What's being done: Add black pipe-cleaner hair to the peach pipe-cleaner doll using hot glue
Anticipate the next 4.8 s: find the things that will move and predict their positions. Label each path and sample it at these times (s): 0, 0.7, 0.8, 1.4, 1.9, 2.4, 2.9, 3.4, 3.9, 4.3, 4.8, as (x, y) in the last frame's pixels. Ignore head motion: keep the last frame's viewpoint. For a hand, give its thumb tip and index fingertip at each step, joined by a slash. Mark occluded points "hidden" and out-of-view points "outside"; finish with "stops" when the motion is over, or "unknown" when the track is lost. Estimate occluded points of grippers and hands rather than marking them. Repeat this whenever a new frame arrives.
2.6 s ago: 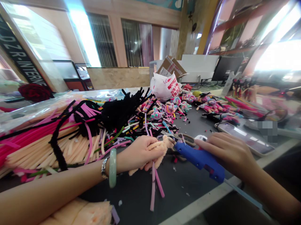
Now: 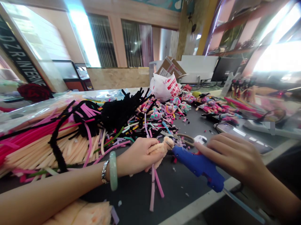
blue hot glue gun: (198, 165) (202, 160) (201, 162) (200, 161) (203, 157) (204, 162) (205, 159) (209, 160) (206, 164) (211, 161) (205, 163)
left hand: (167, 152)/(161, 158) (166, 152)/(159, 158) (166, 152)/(160, 158) (165, 152)/(159, 157) (167, 154)/(158, 156) (167, 165)/(155, 157) (163, 157)/(156, 155) (165, 161)/(159, 156) stops
right hand: (206, 149)/(197, 147) (211, 145)/(201, 143) (209, 147)/(200, 144) (209, 146)/(199, 143) (214, 144)/(202, 140) (209, 147)/(199, 143) (213, 145)/(201, 142) (210, 148)/(198, 144) (207, 150)/(194, 147) (212, 147)/(199, 144) (207, 150)/(194, 148)

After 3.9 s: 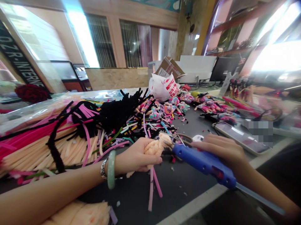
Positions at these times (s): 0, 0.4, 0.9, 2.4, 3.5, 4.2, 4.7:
peach pipe-cleaner doll: (158, 146) (157, 146) (157, 146) (160, 152) stops
blue hot glue gun: (203, 162) (209, 160) (203, 162) (209, 138) (200, 140) (201, 141) (201, 143)
left hand: (165, 160)/(157, 155) (164, 161)/(156, 157) (163, 161)/(158, 156) (155, 164)/(157, 155) (153, 162)/(155, 154) (155, 163)/(154, 155) (158, 163)/(157, 155)
right hand: (204, 149)/(192, 146) (209, 146)/(197, 144) (204, 149)/(192, 147) (205, 154)/(201, 149) (202, 151)/(198, 154) (205, 154)/(199, 152) (204, 155)/(199, 153)

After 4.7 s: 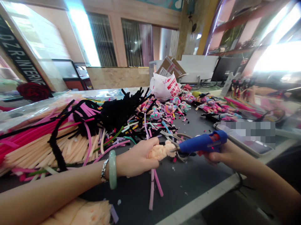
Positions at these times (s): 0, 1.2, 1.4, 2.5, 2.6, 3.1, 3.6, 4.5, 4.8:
peach pipe-cleaner doll: (161, 151) (163, 157) (163, 157) (165, 154) stops
left hand: (159, 162)/(158, 155) (155, 166)/(157, 159) (155, 165)/(157, 159) (162, 162)/(158, 159) (163, 162)/(159, 159) (166, 160)/(159, 159) (165, 159)/(160, 159) (166, 155)/(158, 160) (166, 152)/(158, 159)
right hand: (206, 155)/(200, 153) (201, 154)/(200, 153) (200, 155)/(199, 151) (200, 154)/(199, 151) (200, 154)/(199, 151) (198, 154)/(198, 152) (198, 155)/(198, 153) (199, 157)/(202, 154) (201, 159)/(205, 156)

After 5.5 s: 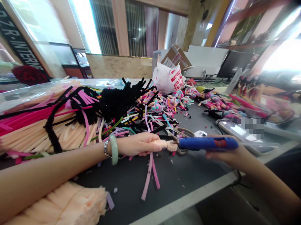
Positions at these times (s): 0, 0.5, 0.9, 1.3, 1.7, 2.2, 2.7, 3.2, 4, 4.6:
blue hot glue gun: (207, 144) (207, 142) (207, 143) (207, 142) (207, 142) (207, 141) (208, 141) (209, 141) (210, 140) (212, 139)

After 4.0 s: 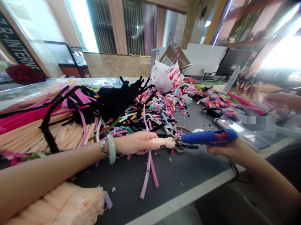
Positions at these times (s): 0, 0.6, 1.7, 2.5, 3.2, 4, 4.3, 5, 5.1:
blue hot glue gun: (208, 137) (210, 137) (211, 137) (210, 141) (214, 141) (214, 144) (215, 146) (210, 143) (211, 143)
left hand: (163, 145)/(155, 149) (164, 144)/(154, 148) (162, 150)/(159, 145) (157, 155)/(157, 145) (155, 157)/(156, 145) (156, 154)/(156, 144) (157, 155)/(156, 146) stops
right hand: (204, 149)/(205, 145) (205, 149)/(208, 147) (204, 147)/(209, 146) (202, 154)/(201, 141) (204, 154)/(203, 141) (208, 158)/(198, 142) (208, 161)/(200, 148) (202, 156)/(198, 144) (203, 158)/(197, 144)

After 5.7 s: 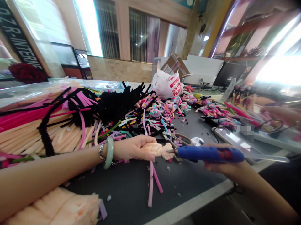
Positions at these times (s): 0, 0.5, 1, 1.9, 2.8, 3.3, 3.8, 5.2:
peach pipe-cleaner doll: (159, 150) (159, 151) (159, 149) (159, 146) (158, 146) (158, 147) (158, 146) (158, 143)
blue hot glue gun: (209, 154) (211, 155) (215, 154) (207, 149) (202, 148) (199, 147) (200, 143) (206, 142)
right hand: (202, 167)/(196, 154) (202, 167)/(197, 155) (208, 166)/(201, 155) (203, 162)/(204, 157) (197, 159)/(197, 155) (195, 159)/(194, 155) (195, 155)/(197, 155) (202, 152)/(202, 150)

